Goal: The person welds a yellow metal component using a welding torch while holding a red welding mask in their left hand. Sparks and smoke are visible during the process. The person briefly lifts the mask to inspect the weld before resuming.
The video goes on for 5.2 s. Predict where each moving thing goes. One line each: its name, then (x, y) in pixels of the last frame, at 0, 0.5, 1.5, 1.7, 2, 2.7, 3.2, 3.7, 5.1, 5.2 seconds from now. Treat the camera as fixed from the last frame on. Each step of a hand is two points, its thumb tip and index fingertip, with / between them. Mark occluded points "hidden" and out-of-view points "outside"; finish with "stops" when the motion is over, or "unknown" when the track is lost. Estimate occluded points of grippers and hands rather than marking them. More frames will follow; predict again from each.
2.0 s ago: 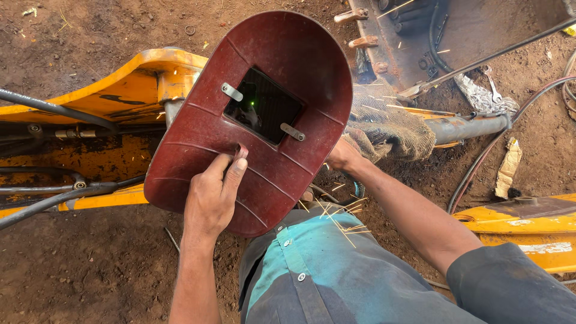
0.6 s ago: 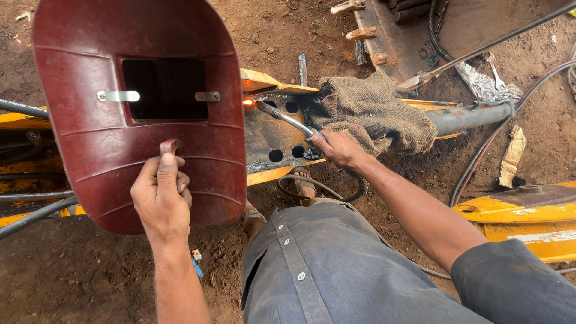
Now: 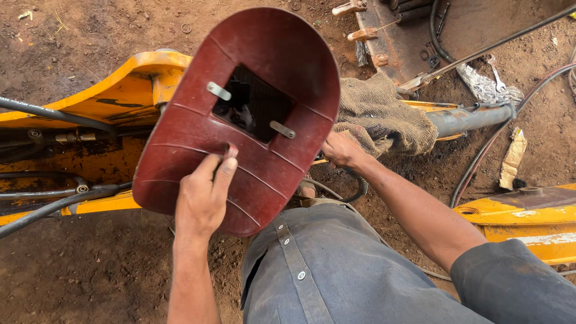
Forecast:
red handheld welding mask: (240, 124) (249, 130) (210, 114) (148, 107) (150, 107) (249, 124) (258, 129) (258, 129) (132, 101) (124, 96)
blue-handled welding torch: hidden hidden (321, 136) (319, 136) (321, 137) hidden hidden hidden (343, 131) (353, 127)
left hand: (230, 158)/(231, 150) (240, 159)/(237, 167) (206, 149)/(211, 165) (165, 147)/(182, 162) (165, 147)/(182, 162) (238, 157)/(239, 150) (249, 159)/(247, 170) (247, 159)/(244, 173) (145, 142)/(166, 158) (133, 135)/(156, 154)
right hand: (314, 136)/(317, 144) (314, 142)/(315, 150) (318, 135)/(324, 148) (320, 135)/(325, 148) (319, 137)/(326, 150) (315, 140)/(320, 150) (317, 144)/(318, 150) (318, 142)/(318, 149) (342, 130)/(340, 140) (354, 126)/(350, 136)

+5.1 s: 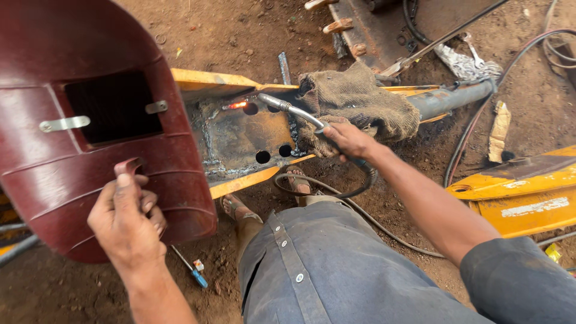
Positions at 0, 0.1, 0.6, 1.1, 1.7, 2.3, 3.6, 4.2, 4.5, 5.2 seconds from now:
red handheld welding mask: (101, 133) (91, 130) (71, 98) (80, 82) (95, 85) (137, 77) (128, 72) (130, 69) (127, 70) (247, 131)
blue-handled welding torch: (326, 129) (334, 123) (389, 147) (348, 154) (298, 153) (290, 146) (293, 147) (309, 149) (321, 151) (421, 164)
left hand: (120, 173)/(145, 185) (107, 167)/(135, 182) (83, 138)/(109, 156) (89, 122)/(114, 143) (109, 121)/(128, 141) (139, 110)/(151, 131) (131, 104)/(144, 127) (135, 103)/(148, 125) (130, 107)/(144, 127) (224, 170)/(225, 160)
right hand: (324, 127)/(325, 138) (335, 122)/(333, 133) (388, 142)/(387, 154) (347, 149)/(340, 160) (295, 152)/(302, 165) (287, 144)/(292, 158) (292, 144)/(296, 159) (306, 145)/(307, 156) (316, 147)/(316, 154) (431, 158)/(411, 163)

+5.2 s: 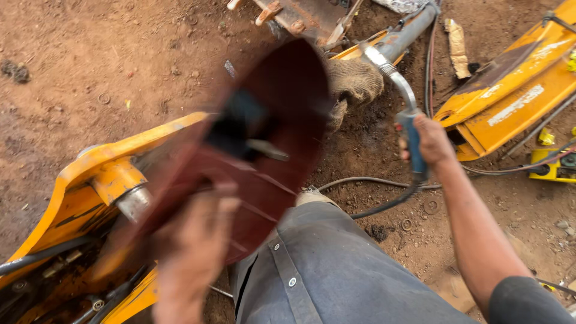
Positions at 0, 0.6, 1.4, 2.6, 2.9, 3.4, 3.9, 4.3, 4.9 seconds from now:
red handheld welding mask: (236, 157) (465, 255) (523, 154) (505, 116) (522, 125) (548, 155) (514, 190) (446, 232) (85, 166)
blue-handled welding torch: (410, 121) (461, 185) (562, 130) (521, 83) (525, 83) (550, 95) (490, 127) outside (359, 113)
brown burlap sack: (349, 86) (349, 86) (341, 84) (335, 65) (340, 67) (359, 63) (348, 56) stops
left hand: (228, 204)/(225, 193) (452, 269)/(438, 258) (321, 81)/(311, 73) (348, 58)/(339, 53) (325, 88)/(307, 81) (361, 75)/(342, 81) (483, 198)/(478, 192) (398, 223)/(400, 209) (45, 194)/(59, 193)
right hand: (418, 113)/(401, 124) (471, 193)/(448, 193) (400, 69)/(395, 85) (325, 71)/(330, 83) (368, 85)/(369, 100) (470, 117)/(465, 136) (505, 133)/(483, 144) (567, 105)/(560, 111) (382, 101)/(344, 119)

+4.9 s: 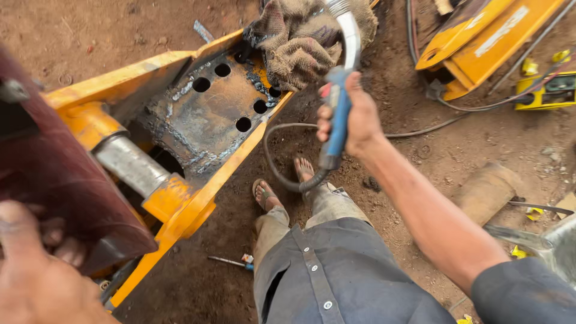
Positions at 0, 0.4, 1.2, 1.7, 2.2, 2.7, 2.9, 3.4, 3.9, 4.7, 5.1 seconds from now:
red handheld welding mask: (49, 176) (65, 146) hidden hidden (86, 134) (104, 98) (125, 81) (209, 90) (204, 89) (203, 88) (112, 80)
blue-handled welding torch: (340, 86) (287, 128) (276, 139) (285, 136) (266, 132) (264, 134) (264, 129) (278, 150) (277, 148) (277, 147) (268, 131)
left hand: (8, 210)/(26, 207) (29, 171)/(60, 185) unknown
right hand: (362, 70)/(325, 93) (295, 114)/(281, 139) (281, 128)/(274, 151) (294, 124)/(278, 145) (275, 121)/(264, 141) (271, 122)/(260, 145) (271, 118)/(260, 142) (270, 125)/(264, 138) (268, 124)/(264, 136) (265, 122)/(261, 135) (274, 118)/(265, 143)

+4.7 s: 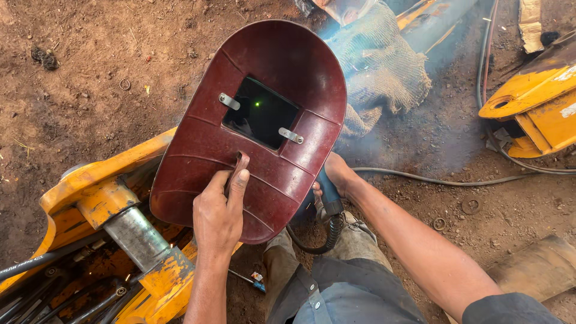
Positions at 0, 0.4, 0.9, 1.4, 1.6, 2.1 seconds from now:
red handheld welding mask: (252, 134) (158, 130) (131, 139) (179, 135) (221, 139) (237, 140)
blue-handled welding torch: (323, 180) (315, 162) (308, 160) (305, 156) (311, 164) (317, 179)
left hand: (244, 170)/(240, 178) (177, 167)/(189, 188) (151, 174)/(167, 190) (184, 171)/(190, 193) (217, 174)/(214, 180) (230, 174)/(224, 181)

